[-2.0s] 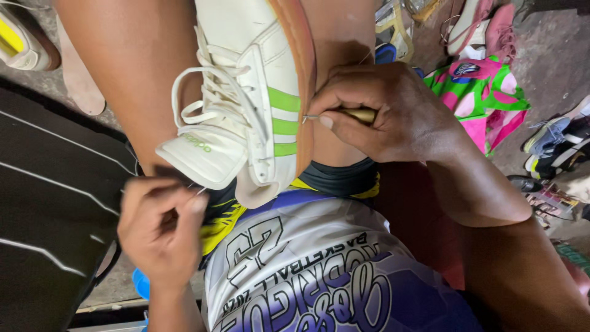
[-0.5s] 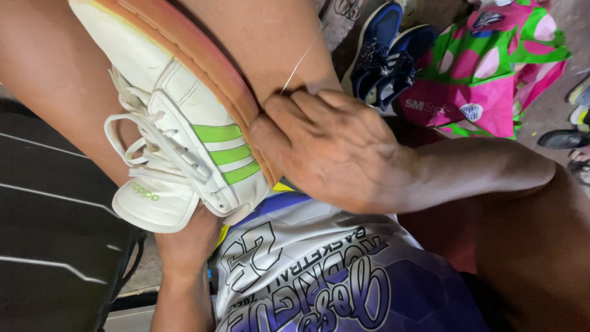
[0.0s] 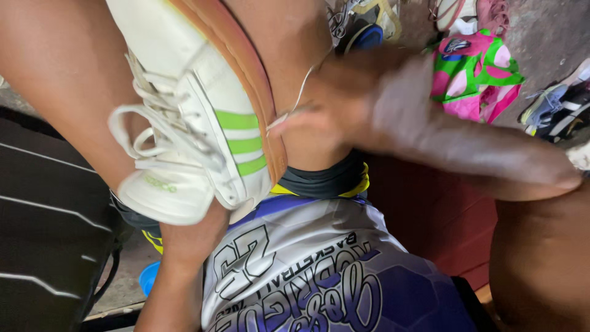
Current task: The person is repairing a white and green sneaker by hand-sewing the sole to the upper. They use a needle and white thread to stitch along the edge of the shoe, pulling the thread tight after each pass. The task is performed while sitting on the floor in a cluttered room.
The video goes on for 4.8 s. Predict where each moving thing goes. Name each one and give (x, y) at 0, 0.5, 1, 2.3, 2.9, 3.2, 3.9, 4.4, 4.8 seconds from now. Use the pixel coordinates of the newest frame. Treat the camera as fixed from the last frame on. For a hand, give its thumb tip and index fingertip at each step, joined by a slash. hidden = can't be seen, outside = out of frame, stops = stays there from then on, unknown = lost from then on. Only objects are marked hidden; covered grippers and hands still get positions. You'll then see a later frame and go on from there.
white sneaker with green stripes: (198, 106) (205, 103) (205, 103) (197, 89) (221, 111) (209, 107) (206, 107) (204, 107) (197, 107)
brass-handled stitching awl: (309, 109) (362, 114) (317, 163) hidden (358, 118) (314, 142) (303, 131) (344, 136) (342, 127)
white sewing thread: (297, 100) (291, 120) (310, 100) (309, 121) (313, 125) (284, 133) (273, 124) (277, 125) (274, 132)
left hand: (231, 189)/(227, 169) (245, 235)/(214, 240) (295, 147)/(290, 144) (314, 159)/(260, 89) (200, 222)/(195, 204) (226, 175)/(213, 168) (186, 197)/(172, 188) (240, 173)/(218, 148) (228, 183)/(208, 158)
right hand: (283, 141)/(335, 110) (329, 130)/(369, 108) (323, 190)/(341, 136) unknown

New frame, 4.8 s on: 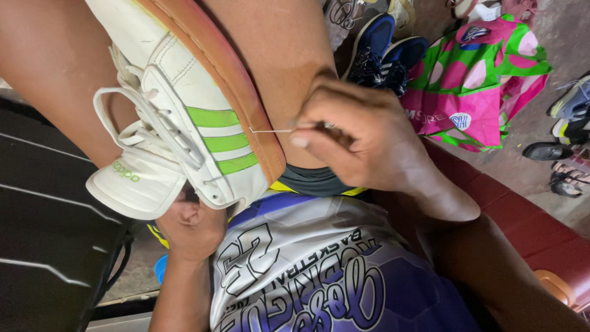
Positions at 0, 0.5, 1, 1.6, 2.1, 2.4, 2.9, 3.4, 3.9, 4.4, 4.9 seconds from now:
white sneaker with green stripes: (184, 106) (176, 103) (173, 102) (192, 104) (191, 100) (190, 100) (185, 101) (170, 101) (187, 107) (197, 110) (204, 111)
brass-handled stitching awl: (323, 126) (249, 139) (263, 122) (332, 94) (277, 126) (275, 124) (267, 121) (255, 126) (254, 120) (261, 121) (307, 107)
white sewing thread: (263, 131) (284, 75) (300, 67) (287, 108) (299, 86) (299, 86) (299, 86) (299, 86) hidden hidden hidden
left hand: (218, 182)/(199, 156) (231, 176)/(218, 149) (229, 204)/(223, 170) (231, 176)/(202, 139) (235, 174)/(208, 139) (232, 171)/(204, 135) (238, 159)/(225, 141) (244, 164)/(237, 145) (238, 153)/(224, 139) (240, 165)/(220, 147) (180, 214)/(115, 201)
right hand: (294, 140)/(314, 135) (205, 133)/(230, 131) (220, 123)/(239, 120) (335, 109)/(316, 99) (296, 130)/(276, 114) (298, 130)/(275, 112) (299, 131)/(275, 112) (285, 131)/(270, 118) (281, 131)/(270, 112) (267, 123)/(271, 107) (277, 115)/(286, 113)

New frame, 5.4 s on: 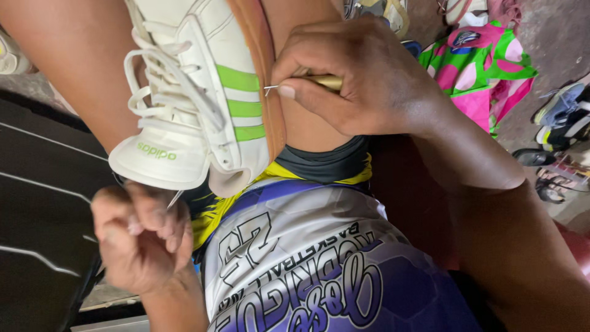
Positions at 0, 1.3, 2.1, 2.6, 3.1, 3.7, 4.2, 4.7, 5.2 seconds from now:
white sneaker with green stripes: (207, 78) (196, 90) (191, 91) (203, 62) (203, 62) (195, 47) (203, 52) (214, 73) (206, 79)
brass-handled stitching awl: (315, 82) hidden (370, 56) (352, 98) (307, 108) hidden hidden (353, 85) (313, 111)
white sewing thread: (175, 198) hidden (292, 78) (313, 77) (309, 81) (310, 72) (287, 84) (320, 79) (283, 111)
left hand: (124, 217)/(147, 220) (218, 159)/(191, 135) (211, 180)/(204, 164) (299, 140)/(283, 122) (254, 109)/(226, 78) (313, 136)/(254, 26) (320, 130)/(261, 22) (204, 193)/(201, 182) (226, 166)/(221, 157)
right hand: (284, 92)/(290, 83) (295, 99)/(283, 77) (327, 80)/(371, 54) (322, 121)/(370, 93) (316, 108)/(324, 91) (322, 68)/(327, 49) (416, 47)/(419, 12) (346, 80)/(326, 45) (260, 151)/(278, 55)

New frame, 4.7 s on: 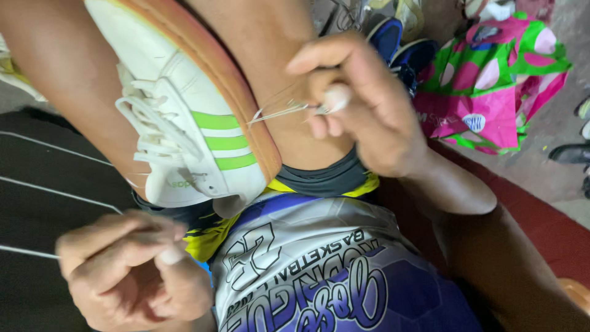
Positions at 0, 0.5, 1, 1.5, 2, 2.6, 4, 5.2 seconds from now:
brass-handled stitching awl: (323, 108) (288, 134) (278, 131) (277, 121) (312, 138) (318, 108) (357, 116) (258, 118)
white sewing thread: (277, 113) (261, 134) (254, 135) (247, 126) (264, 133) (276, 127) (255, 70) (255, 70)
left hand: (186, 218)/(180, 209) (219, 184)/(214, 176) (133, 215)/(133, 235) (232, 177)/(219, 163) (212, 165)/(211, 153) (219, 173)/(221, 156) (232, 175)/(206, 137) (244, 169)/(235, 154)
right hand: (314, 105)/(294, 70) (242, 172)/(246, 85) (233, 162)/(245, 85) (238, 157)/(245, 77) (281, 171)/(271, 72) (271, 118)/(293, 109) (327, 104)/(314, 86) (287, 119)/(259, 110)

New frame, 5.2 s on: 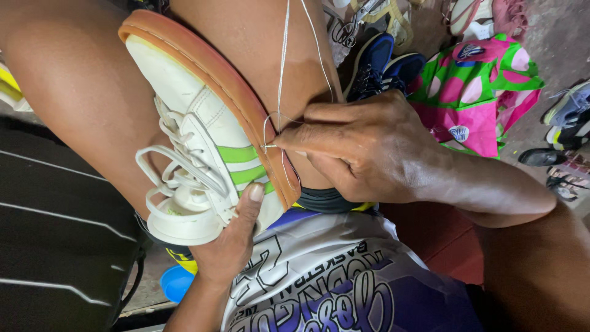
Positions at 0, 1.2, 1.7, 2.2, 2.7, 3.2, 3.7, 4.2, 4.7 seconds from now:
white sneaker with green stripes: (207, 134) (213, 135) (209, 136) (206, 136) (205, 137) (225, 139) (251, 141) (251, 141) (226, 130)
brass-handled stitching awl: (281, 147) (304, 144) (295, 145) (261, 149) (257, 149) (312, 142) (319, 125) (313, 125) (322, 132)
white sewing thread: (279, 101) (279, 101) (279, 101) (279, 101) (279, 101) (279, 101) (161, 228) (180, 264) (284, 96)
left hand: (258, 191)/(248, 175) (264, 188)/(243, 167) (258, 185)/(239, 169) (252, 182)/(233, 163) (249, 178)/(230, 161) (261, 212)/(237, 190) (135, 227)/(103, 222) (181, 259)/(178, 259) (241, 196)/(245, 195)
right hand: (309, 148)/(283, 140) (297, 151)/(285, 154) (292, 154)/(282, 151) (288, 156)/(283, 145) (279, 157)/(271, 137) (283, 147)/(288, 136) (316, 126)/(337, 124) (310, 122)/(329, 123) (292, 141)/(289, 131)

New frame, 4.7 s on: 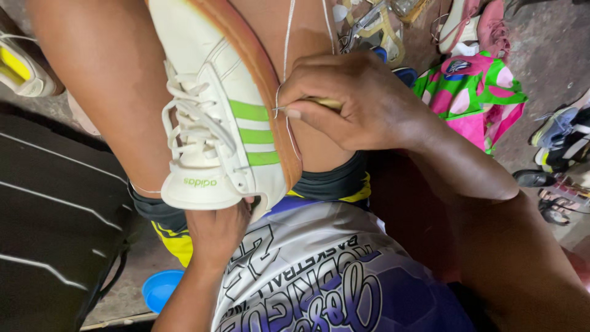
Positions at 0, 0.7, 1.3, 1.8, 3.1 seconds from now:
white sneaker with green stripes: (226, 101) (220, 108) (221, 109) (211, 111) (242, 65)
brass-handled stitching awl: (318, 103) (281, 106) (279, 106) (279, 108) hidden
white sewing thread: (284, 74) (283, 54) (283, 58) (277, 72) (334, 92)
left hand: (235, 177)/(239, 176) (235, 183)/(230, 176) (239, 186)/(232, 163) (236, 187)/(230, 165) (296, 122)/(287, 117)
right hand: (290, 111)/(287, 102) (298, 118)/(288, 105) (298, 118)/(291, 98) (277, 123)/(303, 100) (321, 164)/(339, 114)

